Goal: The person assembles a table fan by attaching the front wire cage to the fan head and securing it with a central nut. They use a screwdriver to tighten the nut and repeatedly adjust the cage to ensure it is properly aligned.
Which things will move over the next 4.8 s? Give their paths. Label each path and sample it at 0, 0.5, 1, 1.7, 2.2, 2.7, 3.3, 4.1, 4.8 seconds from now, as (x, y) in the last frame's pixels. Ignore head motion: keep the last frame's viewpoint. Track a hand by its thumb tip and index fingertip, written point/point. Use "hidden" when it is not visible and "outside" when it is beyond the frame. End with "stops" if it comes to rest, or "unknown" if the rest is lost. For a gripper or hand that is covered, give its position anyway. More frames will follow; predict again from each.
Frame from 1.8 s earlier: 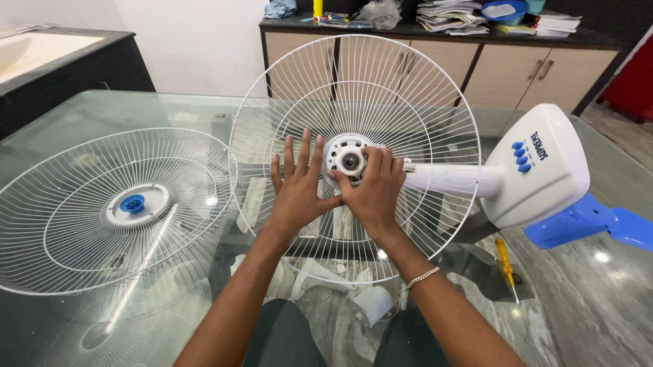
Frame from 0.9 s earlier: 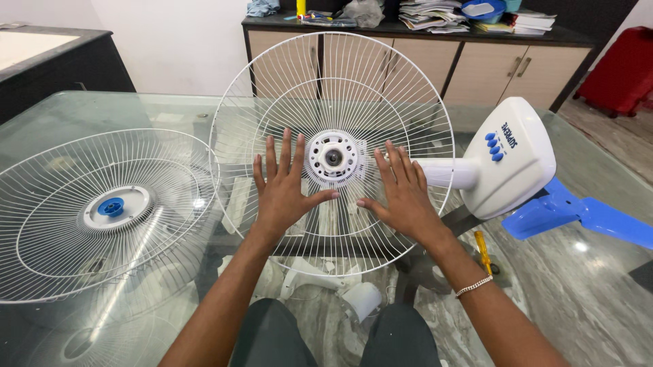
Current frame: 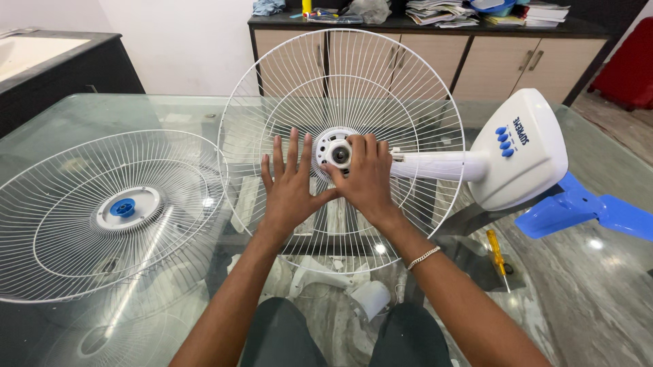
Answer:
left hand: (343, 196)/(305, 138) (332, 193)/(308, 139) (331, 194)/(310, 140) (334, 193)/(310, 135) (334, 194)/(313, 139) (335, 193)/(311, 140) (352, 179)/(338, 144) (347, 178)/(339, 141) (347, 178)/(346, 137)
right hand: (325, 171)/(347, 142) (337, 181)/(352, 143) (325, 170)/(352, 149) (333, 176)/(364, 147) (333, 176)/(343, 142) (352, 197)/(376, 138) (349, 196)/(376, 145) (351, 205)/(375, 147) (353, 208)/(373, 148)

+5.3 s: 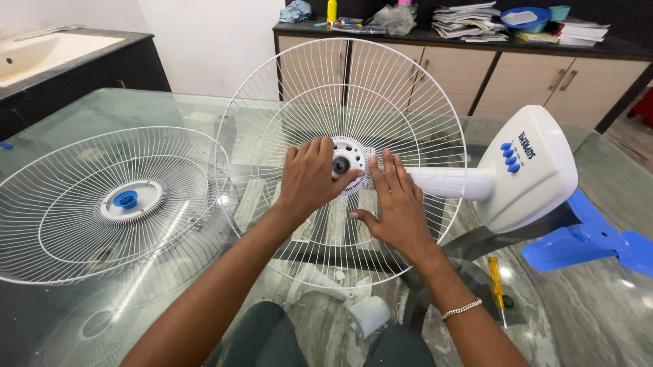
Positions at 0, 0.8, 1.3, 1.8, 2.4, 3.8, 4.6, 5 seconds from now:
left hand: (364, 176)/(330, 153) (363, 173)/(323, 161) (334, 192)/(349, 148) (364, 177)/(325, 159) (333, 193)/(348, 152) (351, 194)/(327, 163) (347, 185)/(341, 148) (356, 189)/(338, 140)

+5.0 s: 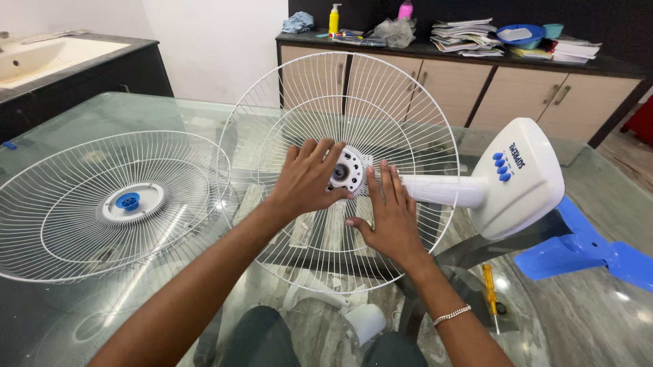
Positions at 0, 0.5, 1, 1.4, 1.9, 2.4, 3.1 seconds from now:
left hand: (354, 196)/(336, 149) (363, 180)/(325, 167) (346, 195)/(346, 159) (365, 176)/(325, 173) (336, 208)/(346, 161) (364, 176)/(324, 170) (357, 188)/(332, 162)

